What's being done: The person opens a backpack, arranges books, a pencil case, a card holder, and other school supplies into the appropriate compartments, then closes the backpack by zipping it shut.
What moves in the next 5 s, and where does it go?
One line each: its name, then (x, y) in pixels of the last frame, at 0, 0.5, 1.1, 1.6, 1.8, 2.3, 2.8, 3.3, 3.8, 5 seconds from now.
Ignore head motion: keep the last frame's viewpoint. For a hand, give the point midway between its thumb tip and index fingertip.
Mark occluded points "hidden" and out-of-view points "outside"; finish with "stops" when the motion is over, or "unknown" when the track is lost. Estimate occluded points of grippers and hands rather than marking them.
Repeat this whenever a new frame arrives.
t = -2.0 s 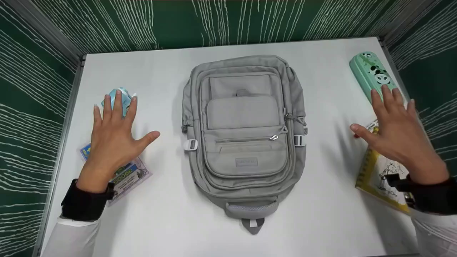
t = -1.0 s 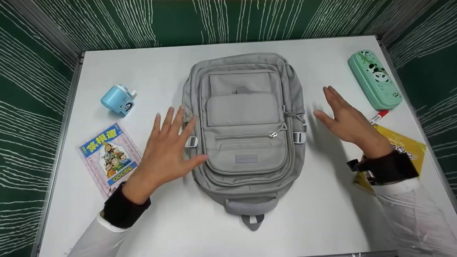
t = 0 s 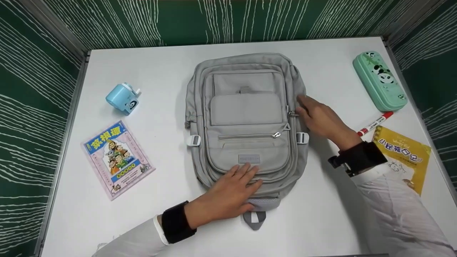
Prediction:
gray backpack: (246, 125) (247, 126) (247, 122) (246, 118) (247, 116) (246, 110) (246, 106) (247, 102) (248, 98) (257, 97)
left hand: (268, 193) (264, 190) (239, 179) (217, 169) (211, 163) (198, 145) (192, 125) (192, 108) (194, 97) (213, 94)
right hand: (308, 101) (314, 105) (318, 113) (318, 121) (316, 126) (311, 135) (303, 143) (295, 148) (289, 150) (295, 147)

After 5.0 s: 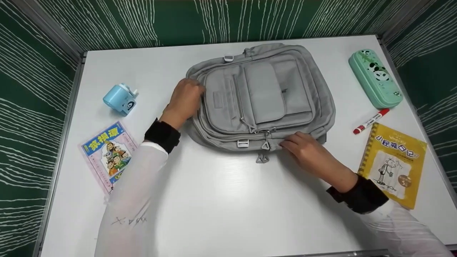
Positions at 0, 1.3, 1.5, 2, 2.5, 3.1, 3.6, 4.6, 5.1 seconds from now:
left hand: (211, 93) (269, 162) (269, 162) (261, 158) (243, 158) (206, 150) (188, 137) (199, 147) (193, 143)
right hand: (293, 145) (292, 145) (293, 145) (293, 145) (294, 143) (294, 144) (296, 144) (222, 141) (231, 149)

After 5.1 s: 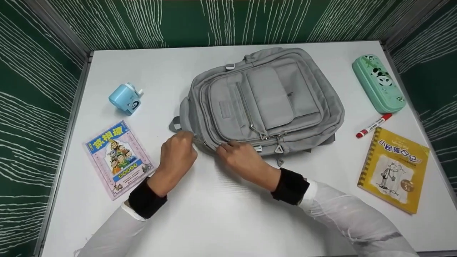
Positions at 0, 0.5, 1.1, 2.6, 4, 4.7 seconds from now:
gray backpack: (261, 101) (262, 106) (258, 108) (253, 110) (254, 114) (255, 114)
left hand: (197, 143) (187, 137) (180, 140) (206, 172) (196, 129) (200, 110)
right hand: (235, 150) (247, 159) (274, 160) (265, 157) (260, 176) (262, 175)

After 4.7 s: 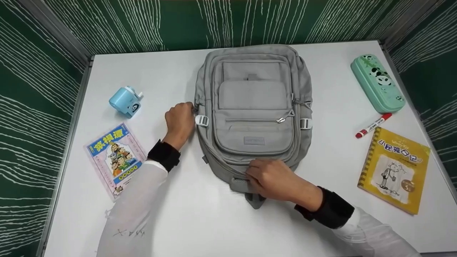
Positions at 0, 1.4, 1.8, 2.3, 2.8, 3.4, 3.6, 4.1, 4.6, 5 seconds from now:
pink illustrated book: (120, 159) (120, 159) (123, 156) (124, 155) (161, 161) (244, 162) (245, 152) (251, 139) hidden hidden
left hand: (199, 112) (129, 160) (125, 160) (119, 158) (152, 155) (230, 152) (235, 146) (245, 127) (250, 129) (246, 158)
right hand: (261, 176) (265, 125) (265, 122) (265, 119) (265, 114) (265, 113) (266, 113) (266, 118) (270, 122) (270, 136)

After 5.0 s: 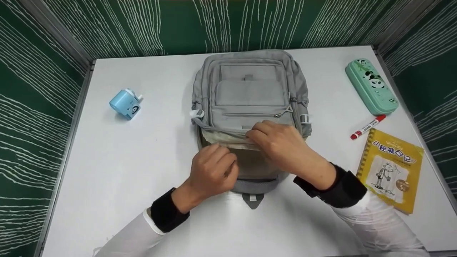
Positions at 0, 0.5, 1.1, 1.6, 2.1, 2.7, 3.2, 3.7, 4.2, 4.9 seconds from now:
yellow diary book: (389, 170) (389, 170) (389, 170) (389, 170) (390, 166) (394, 169) (392, 168) (353, 171) (305, 180) (269, 150)
left hand: (242, 156) (244, 148) (244, 147) (243, 143) (243, 142) (246, 138) (243, 131) (243, 127) (242, 124) (245, 132)
right hand: (265, 134) (262, 150) (331, 135) (401, 165) (404, 182) (419, 184) (421, 179) (380, 173) (330, 173) (292, 140)

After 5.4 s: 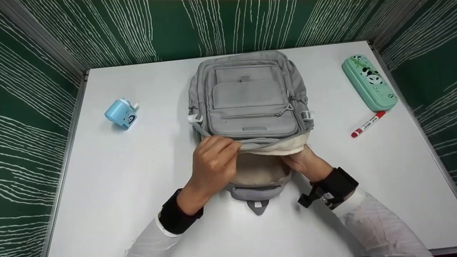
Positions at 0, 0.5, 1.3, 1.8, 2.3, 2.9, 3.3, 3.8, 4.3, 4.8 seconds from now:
gray backpack: (249, 113) (249, 113) (250, 116) (250, 117) (250, 117) (251, 117) (249, 118) (249, 119) (245, 121) (241, 121)
left hand: (244, 143) (246, 143) (249, 155) (213, 130) (203, 122) (206, 127) (263, 168) (260, 172) (237, 177) (224, 178)

